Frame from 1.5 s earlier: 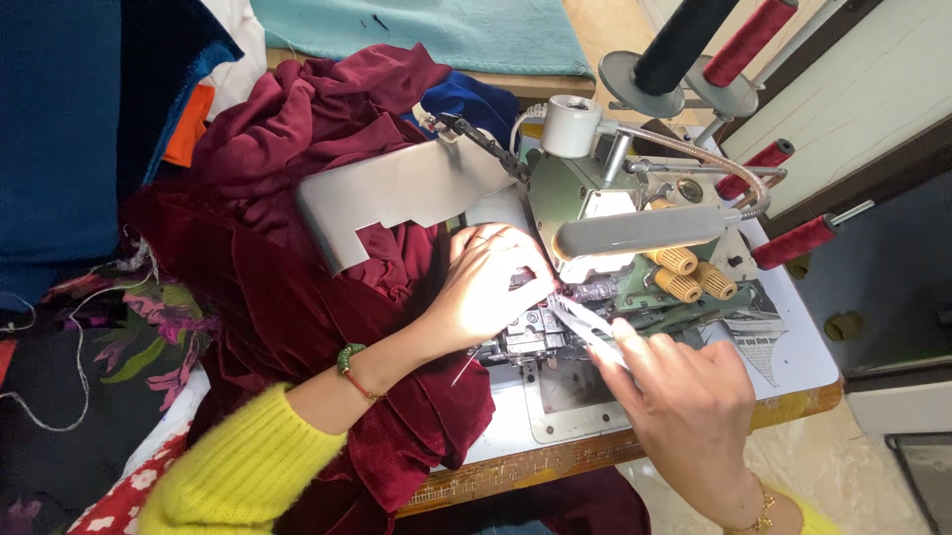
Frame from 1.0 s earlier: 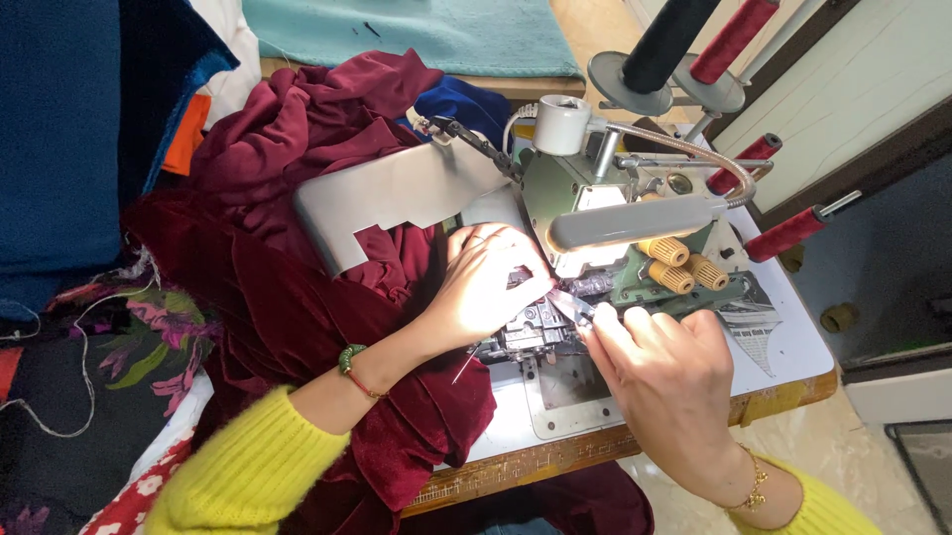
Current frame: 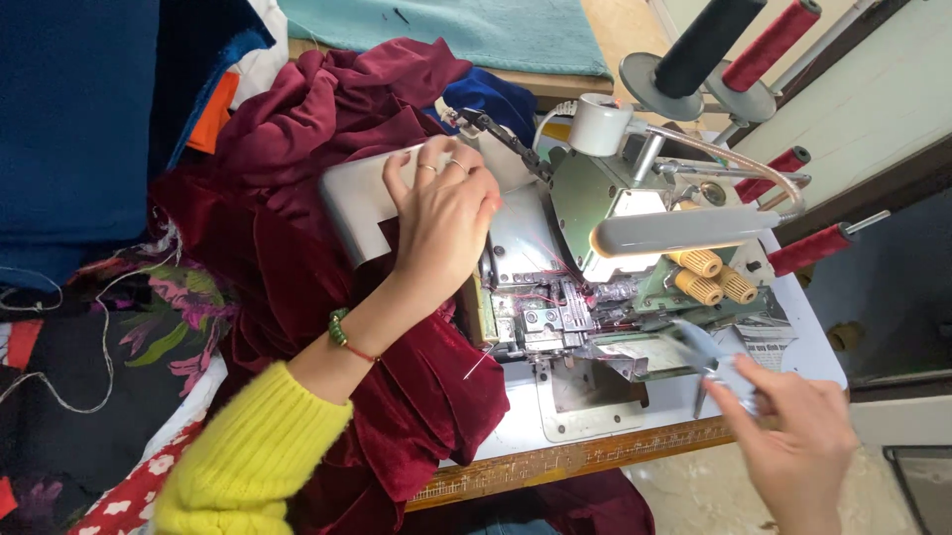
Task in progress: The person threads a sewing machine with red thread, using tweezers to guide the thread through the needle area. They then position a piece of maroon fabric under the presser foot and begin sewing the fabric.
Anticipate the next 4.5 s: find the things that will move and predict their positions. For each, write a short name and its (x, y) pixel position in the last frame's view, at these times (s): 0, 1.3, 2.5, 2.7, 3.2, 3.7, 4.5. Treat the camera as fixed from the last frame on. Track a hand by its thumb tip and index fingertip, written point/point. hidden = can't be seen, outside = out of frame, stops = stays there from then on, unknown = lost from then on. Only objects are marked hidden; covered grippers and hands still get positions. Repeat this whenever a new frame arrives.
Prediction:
metal thread snips: (710, 355) (762, 357) stops
long curved metal tweezers: hidden hidden (640, 455) (590, 436) (651, 404) hidden hidden
red sewing thread: hidden (546, 263) (532, 247) (530, 243) (536, 244) (532, 240) (523, 239)
left hand: (494, 199)/(492, 208) (531, 294)/(508, 306) (522, 302)/(490, 304) (521, 302)/(488, 293) (529, 302)/(497, 291) (523, 283)/(495, 283) (521, 288)/(493, 296)
right hand: (711, 390)/(735, 363) (682, 388)/(711, 389) (661, 474)/(657, 465) (581, 447)/(582, 448) (627, 420)/(609, 386) (865, 286)/(844, 290) (752, 263)/(756, 241)

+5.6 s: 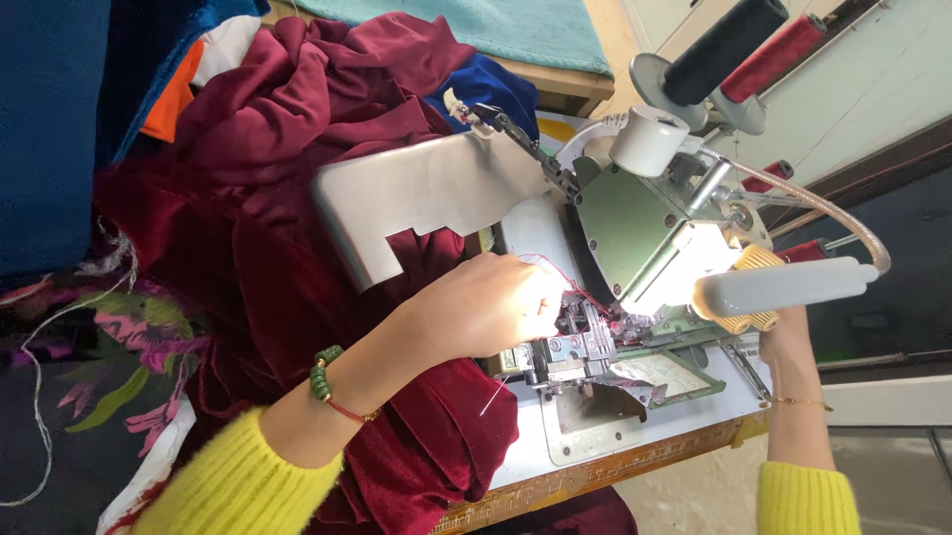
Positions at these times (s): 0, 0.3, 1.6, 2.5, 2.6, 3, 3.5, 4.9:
long curved metal tweezers: hidden hidden (708, 388) (686, 379) (685, 376) (682, 374) (670, 390) (759, 423)
left hand: (545, 311)/(515, 325) (548, 307)/(519, 322) (534, 310)/(525, 319) (537, 312)/(526, 324) (535, 312)/(527, 326) (525, 310)/(528, 324) stops
right hand: (782, 272)/(801, 261) (807, 267)/(828, 261) (684, 387)/(701, 377) (657, 363)/(669, 365) (656, 360)/(668, 360) (653, 358)/(663, 357) (644, 372)/(656, 376) (764, 425)/(783, 432)

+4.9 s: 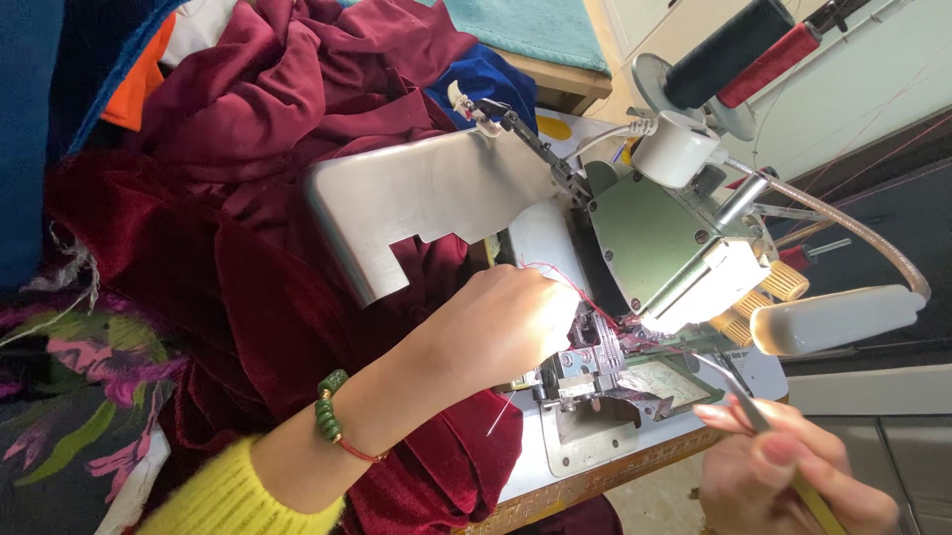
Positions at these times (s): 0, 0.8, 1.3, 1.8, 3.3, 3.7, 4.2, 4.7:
long curved metal tweezers: (773, 446) (685, 439) (658, 410) (649, 416) (688, 415) (676, 403) (681, 419) (744, 454)
left hand: (526, 317)/(527, 339) (539, 316)/(527, 331) (536, 320)/(530, 331) (543, 319)/(534, 337) (542, 319)/(536, 338) (549, 320)/(534, 334) (539, 319)/(536, 336) (538, 317)/(535, 334)
right hand: (781, 449)/(796, 454) (670, 432)/(693, 432) (631, 384)/(651, 395) (634, 389)/(640, 402) (668, 399)/(673, 407) (656, 391)/(667, 388) (668, 404)/(664, 406) (697, 436)/(764, 455)

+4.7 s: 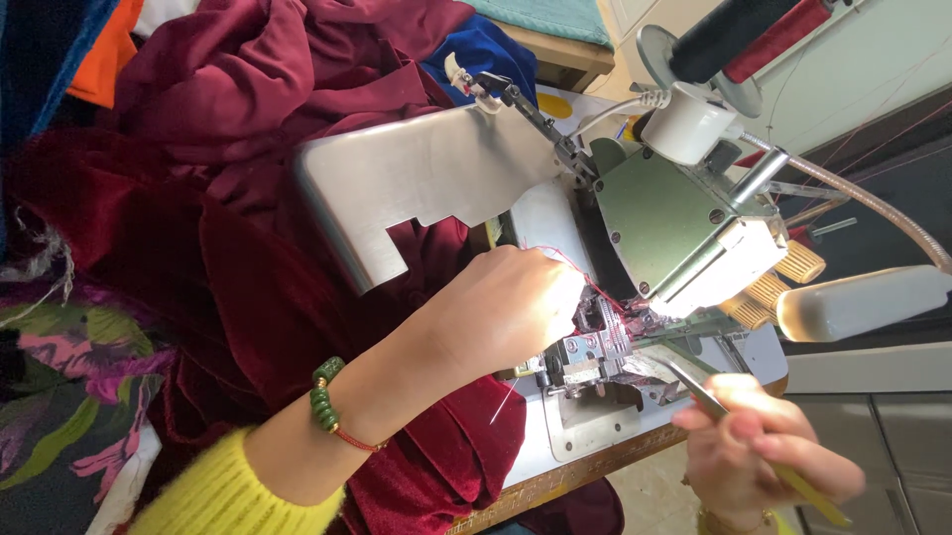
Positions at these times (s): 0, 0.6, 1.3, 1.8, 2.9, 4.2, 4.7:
long curved metal tweezers: (748, 437) (695, 420) (699, 403) (756, 374) (720, 419) (699, 413) (699, 418)
right hand: (700, 419)/(769, 438) (669, 404)/(676, 401) (678, 386)/(679, 395) (747, 352)/(775, 365) (693, 410)/(716, 404) (673, 384)/(671, 388) (670, 407)/(675, 407)

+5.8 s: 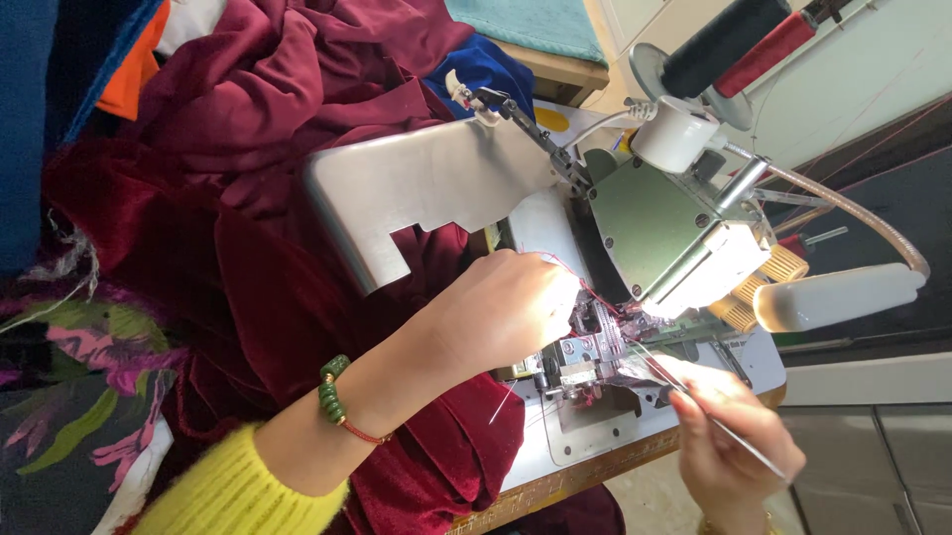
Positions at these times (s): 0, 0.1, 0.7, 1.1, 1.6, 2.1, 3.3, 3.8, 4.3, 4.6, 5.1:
long curved metal tweezers: (707, 415) (690, 405) (670, 392) (666, 383) (712, 390) (731, 450) (674, 467) (658, 457) (630, 463) (665, 454) (655, 410)
left hand: (544, 299)/(531, 316) (540, 302)/(531, 317) (542, 301)/(541, 320) (542, 302)/(542, 323) (533, 300)/(540, 321) (535, 300)/(532, 320) (550, 312)/(532, 310) (562, 315)/(542, 321) (563, 316)/(540, 319) (560, 320)/(531, 317) (561, 324)/(532, 317)
right hand: (682, 401)/(701, 393) (665, 387)/(682, 388) (650, 376)/(655, 372) (643, 364)/(655, 369) (694, 371)/(715, 384) (731, 415)/(744, 425) (659, 458)/(676, 463) (646, 445)/(658, 450) (616, 446)/(631, 453) (650, 439)/(651, 440) (628, 422)/(632, 421)

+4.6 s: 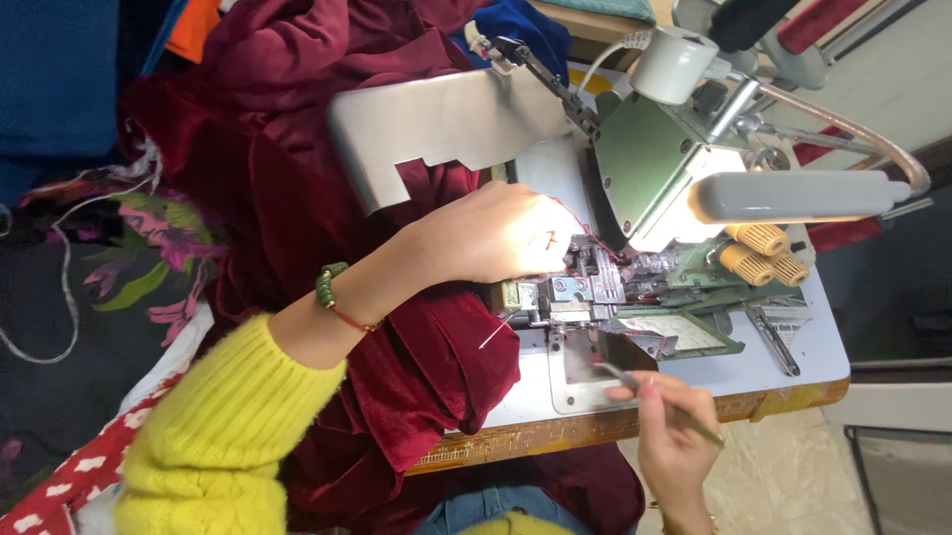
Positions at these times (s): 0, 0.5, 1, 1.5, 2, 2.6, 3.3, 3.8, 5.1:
long curved metal tweezers: (659, 401) (667, 371) (743, 399) (710, 404) (682, 402) (749, 449) (608, 403) hidden hidden
red sewing thread: (576, 220) (582, 224) (580, 221) (582, 222) (581, 222) (579, 218) (563, 219) (568, 212) (570, 197)
left hand: (557, 257)/(526, 250) (558, 262)/(525, 248) (553, 254)/(524, 244) (564, 263)/(526, 248) (563, 257)/(534, 247) (559, 266)/(521, 253) (564, 289)/(515, 293) (543, 217)/(507, 226) (631, 308)/(616, 279)
right hand: (645, 386)/(646, 387) (637, 380)/(644, 382) (737, 391)/(742, 384) (713, 415)/(727, 408) (690, 392)/(646, 398) (807, 414)/(755, 435) (571, 385)/(556, 359) (519, 353)/(503, 342) (676, 399)/(671, 396)

